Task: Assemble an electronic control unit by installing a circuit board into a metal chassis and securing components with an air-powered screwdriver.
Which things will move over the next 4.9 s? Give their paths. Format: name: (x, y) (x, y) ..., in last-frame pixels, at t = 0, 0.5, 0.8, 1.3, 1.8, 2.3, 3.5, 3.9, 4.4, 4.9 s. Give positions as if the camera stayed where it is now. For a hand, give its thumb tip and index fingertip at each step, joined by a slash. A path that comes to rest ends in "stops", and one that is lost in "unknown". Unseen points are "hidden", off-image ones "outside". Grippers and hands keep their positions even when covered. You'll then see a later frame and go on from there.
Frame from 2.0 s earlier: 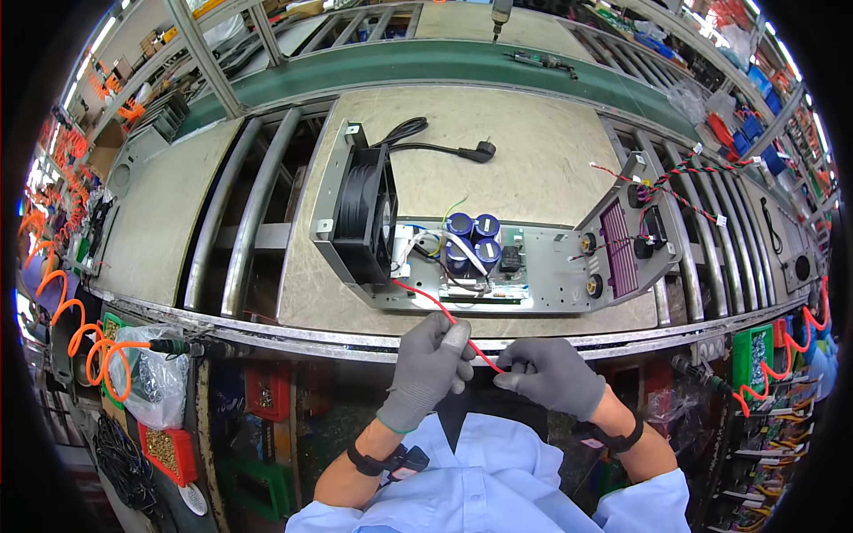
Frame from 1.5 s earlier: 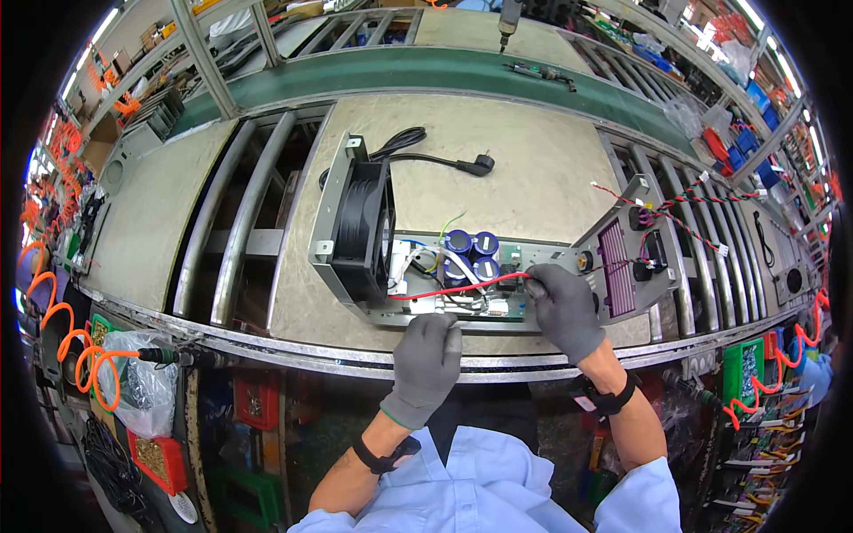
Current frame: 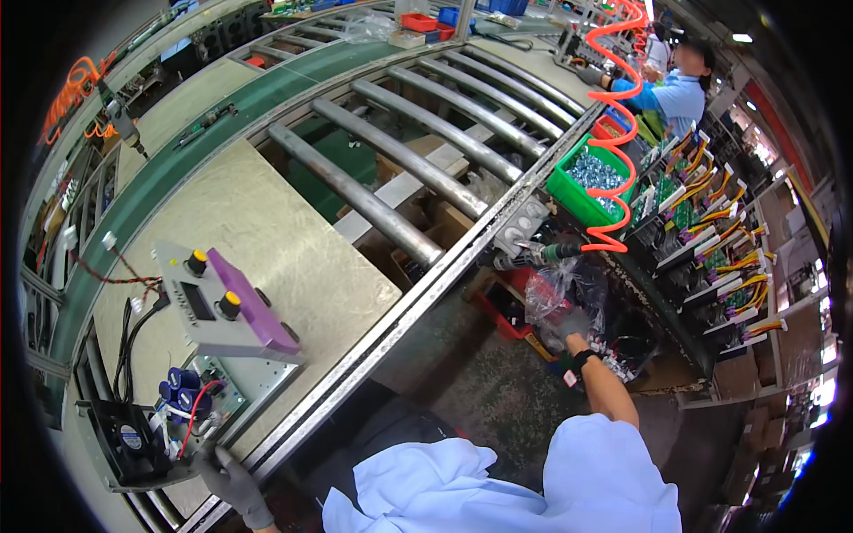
black two-lead cable with red terminals: hidden hidden (630, 299) (468, 285) (140, 249) hidden hidden hidden (235, 258) (164, 358)
left hand: (215, 449)/(203, 440) (209, 453)/(197, 447) (219, 449)/(205, 442) (236, 447)/(225, 443) (238, 446)/(230, 442) (241, 449)/(233, 445) (246, 452)/(234, 446) (249, 452)/(238, 447) (248, 445)/(238, 441) (239, 443)/(232, 438)
right hand: (556, 317)/(563, 314) (591, 298)/(594, 296) (621, 294)/(628, 297) unknown

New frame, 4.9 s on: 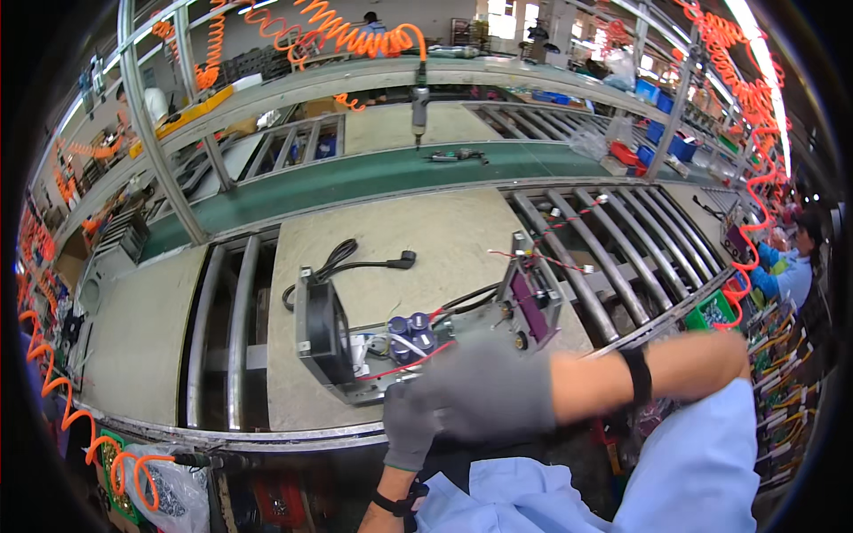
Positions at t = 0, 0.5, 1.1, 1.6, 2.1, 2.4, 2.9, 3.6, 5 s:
green circuit board assembly with heatsinks: hidden hidden (750, 361) (750, 361) (747, 359) (752, 349) (761, 340) (764, 363) (552, 308)
left hand: (426, 393)/(422, 388) (448, 364)/(448, 349) (431, 321)/(414, 302) unknown
right hand: (440, 415)/(433, 403) (546, 469)/(551, 462) (659, 480)/(655, 483) (750, 443)/(753, 438) (757, 333)/(762, 341) (759, 315)/(755, 325) (788, 312)/(777, 323) (784, 460)/(777, 446) (662, 434)/(639, 403)

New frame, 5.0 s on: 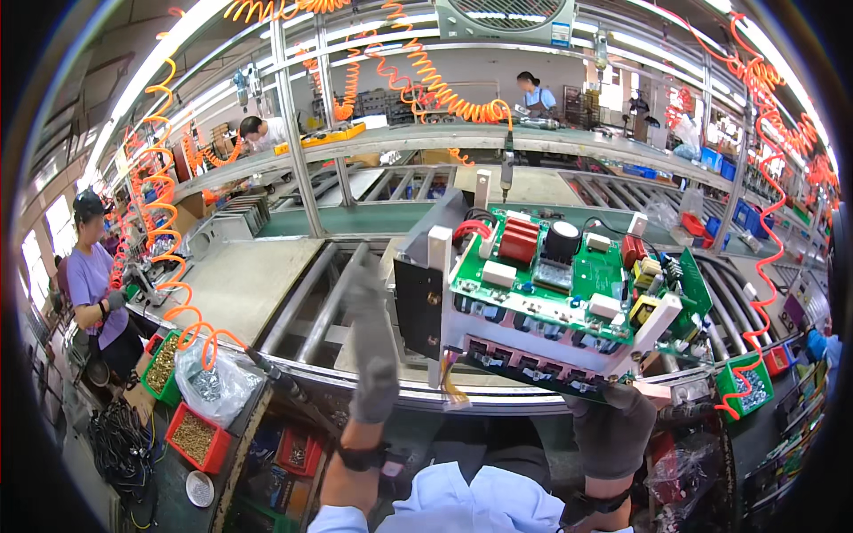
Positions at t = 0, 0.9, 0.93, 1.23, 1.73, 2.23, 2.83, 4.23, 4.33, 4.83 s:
green circuit board assembly with heatsinks: (553, 293) (526, 322) (525, 325) (497, 341) (450, 318) (421, 260) (436, 264) (457, 254) (458, 254) (480, 277)
twisted red-black wires with white connectors: (566, 248) (566, 248) (566, 248) (566, 248) (566, 248) (566, 248) hidden (577, 258) stops
left hand: (326, 354)/(391, 301) (460, 363)/(484, 350) (463, 366)/(486, 350) (420, 355)/(460, 342) (371, 345)/(388, 320) (365, 302)/(373, 282) (432, 317)/(366, 285) (398, 259)/(431, 266) (399, 258)/(431, 268) (438, 278)/(447, 282)
right hand: (617, 388)/(598, 356) (565, 390)/(563, 358) (562, 392)/(560, 363) (538, 392)/(536, 371) (513, 381)/(521, 317) (555, 295)/(567, 241) (528, 310)/(524, 306) (587, 252)/(576, 251) stops

